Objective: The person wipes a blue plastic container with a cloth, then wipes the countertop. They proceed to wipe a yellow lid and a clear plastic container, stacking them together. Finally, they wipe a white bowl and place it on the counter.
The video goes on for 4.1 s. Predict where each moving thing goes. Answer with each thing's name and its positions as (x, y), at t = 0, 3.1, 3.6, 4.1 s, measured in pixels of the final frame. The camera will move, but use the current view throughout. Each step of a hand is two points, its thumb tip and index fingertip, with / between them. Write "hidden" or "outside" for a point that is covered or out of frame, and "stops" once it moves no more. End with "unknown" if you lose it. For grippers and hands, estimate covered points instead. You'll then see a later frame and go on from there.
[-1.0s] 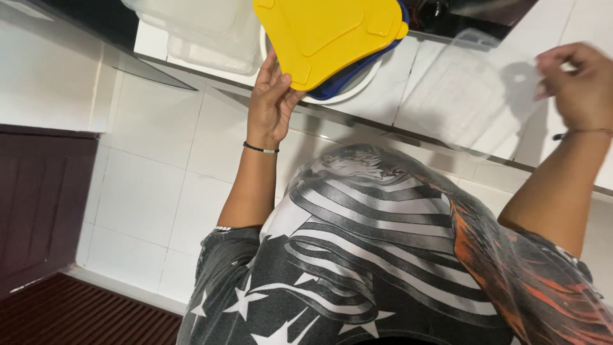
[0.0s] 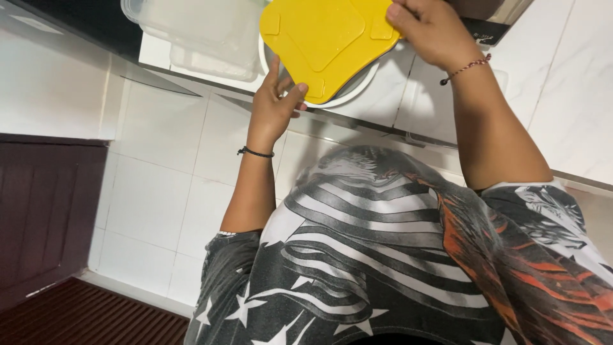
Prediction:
stack of yellow and blue plastic containers and lids: (328, 43) outside outside hidden
left hand: (303, 86)/(274, 55) outside (300, 28)/(301, 14) (160, 47)/(147, 42)
right hand: (393, 11)/(392, 14) outside outside (360, 34)/outside

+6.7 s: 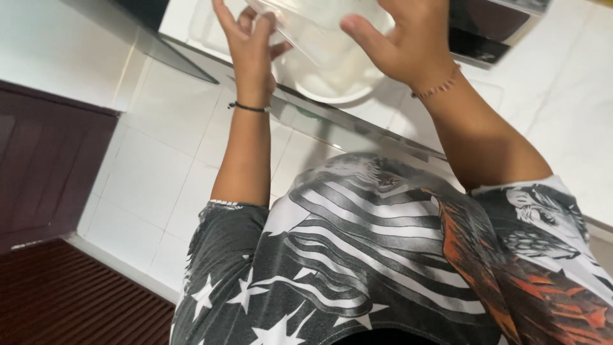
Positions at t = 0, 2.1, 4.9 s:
clear plastic container: (323, 36) (564, 82) (479, 38)
clear plastic lid: (213, 29) (222, 39) hidden
left hand: (270, 18)/outside (217, 42)/(219, 54) outside

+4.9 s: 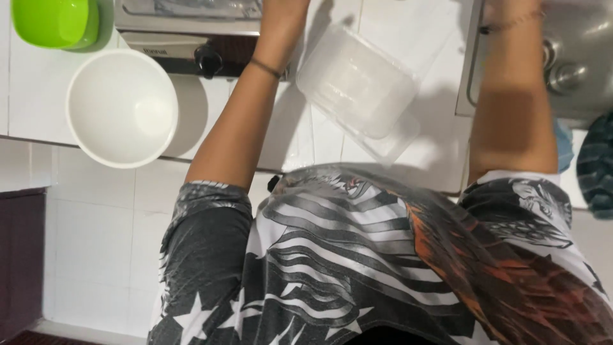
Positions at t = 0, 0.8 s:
clear plastic container: (358, 88) (382, 136)
left hand: outside (325, 120)/(329, 112)
right hand: outside (417, 151)/(429, 127)

